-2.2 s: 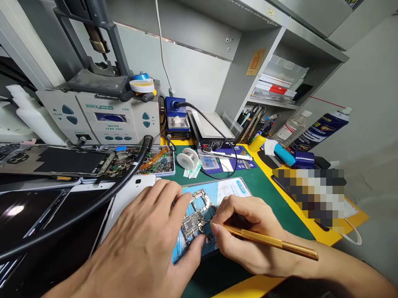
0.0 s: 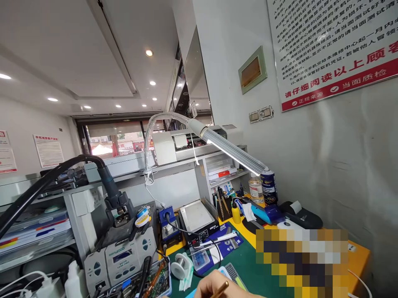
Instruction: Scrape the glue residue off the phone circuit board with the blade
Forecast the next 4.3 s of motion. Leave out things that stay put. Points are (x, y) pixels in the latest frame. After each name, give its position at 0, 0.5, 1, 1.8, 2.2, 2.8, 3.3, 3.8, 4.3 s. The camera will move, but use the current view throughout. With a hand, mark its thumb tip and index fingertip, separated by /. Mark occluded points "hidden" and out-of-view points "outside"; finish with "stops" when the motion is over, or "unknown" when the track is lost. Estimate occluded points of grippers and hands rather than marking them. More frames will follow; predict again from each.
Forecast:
gold-handled scraping blade: hidden (203, 277) (209, 268) (213, 256) (211, 258) (207, 266) (206, 280) stops

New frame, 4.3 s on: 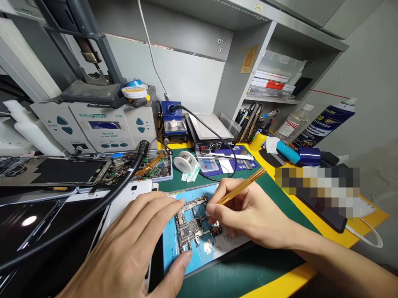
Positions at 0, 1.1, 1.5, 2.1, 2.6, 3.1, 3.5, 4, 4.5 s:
gold-handled scraping blade: (234, 193) (236, 191) (271, 233) (254, 257) (254, 257) (256, 259) (260, 259) (270, 253) (240, 204)
left hand: (176, 238)/(186, 206) (175, 238)/(186, 208) (191, 249)/(191, 213) (172, 238)/(183, 210) (173, 240)/(186, 212) (173, 235)/(185, 208) (173, 237)/(184, 210) (186, 245)/(189, 212) (174, 237)/(185, 208)
right hand: (202, 218)/(216, 212) (205, 221)/(219, 211) (212, 226)/(228, 235) (215, 235)/(223, 252) (213, 235)/(219, 250) (214, 237)/(220, 253) (215, 237)/(223, 255) (214, 230)/(226, 245) (198, 241)/(221, 227)

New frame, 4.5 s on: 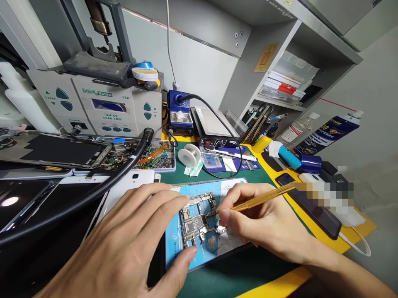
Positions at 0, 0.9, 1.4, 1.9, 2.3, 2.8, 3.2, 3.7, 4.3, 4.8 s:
gold-handled scraping blade: (252, 203) (253, 204) (253, 199) (248, 187) (245, 187) stops
left hand: (177, 231)/(191, 202) (177, 230)/(190, 204) (174, 231)/(189, 204) (189, 245)/(194, 210) (180, 233)/(192, 204) (178, 232)/(192, 204) (190, 246)/(197, 212) (178, 230)/(192, 204) stops
right hand: (206, 237)/(229, 225) (208, 236)/(231, 225) (217, 221)/(228, 214) (220, 193)/(227, 215) (215, 196)/(223, 216) (215, 192)/(223, 214) (207, 193)/(221, 210) (206, 196)/(222, 212) (207, 195)/(222, 212) (209, 194)/(222, 213)

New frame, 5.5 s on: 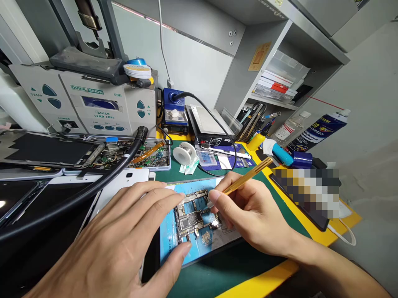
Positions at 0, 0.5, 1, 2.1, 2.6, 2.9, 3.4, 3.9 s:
gold-handled scraping blade: (239, 182) (240, 198) (247, 204) (242, 199) (241, 197) (241, 197) (243, 195) (236, 203)
right hand: (206, 190)/(217, 208) (203, 200)/(222, 212) (204, 209)/(223, 222) (204, 202)/(220, 214) (195, 217)/(217, 212) (197, 217)/(217, 213) (197, 216)/(221, 212) (193, 219)/(208, 219)

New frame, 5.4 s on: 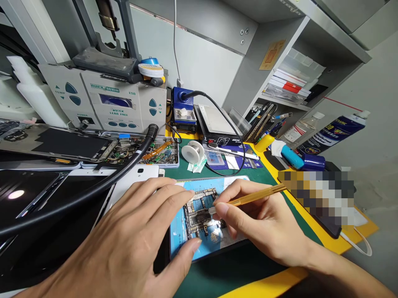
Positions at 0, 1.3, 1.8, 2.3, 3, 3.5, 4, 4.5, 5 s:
gold-handled scraping blade: (244, 200) (273, 256) (271, 254) (254, 258) (240, 201) (238, 198) (237, 196) (240, 194) (247, 202)
right hand: (204, 217)/(220, 215) (213, 235)/(219, 253) (214, 232)/(219, 245) (215, 234)/(215, 242) (204, 209)/(215, 218) (198, 218)/(213, 213) (197, 218)/(212, 212) (203, 218)/(216, 212) (206, 212)/(221, 218)

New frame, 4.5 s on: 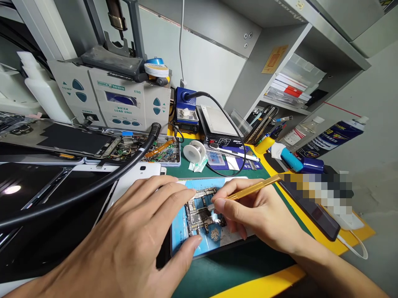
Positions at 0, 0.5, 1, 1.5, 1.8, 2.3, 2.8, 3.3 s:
gold-handled scraping blade: (241, 194) (248, 201) (255, 251) (243, 257) (232, 259) (230, 261) (229, 261) (266, 243)
left hand: (185, 221)/(201, 199) (186, 219)/(200, 200) (181, 219)/(199, 201) (182, 218)/(198, 201) (179, 220)/(194, 202) (177, 219)/(193, 203) (177, 218)/(191, 204) (183, 217)/(196, 198)
right hand: (205, 215)/(217, 210) (208, 209)/(222, 216) (215, 225)/(211, 234) (217, 227)/(211, 240) (216, 233)/(207, 243) (219, 232)/(207, 245) (219, 233)/(207, 248) (229, 214)/(228, 228)

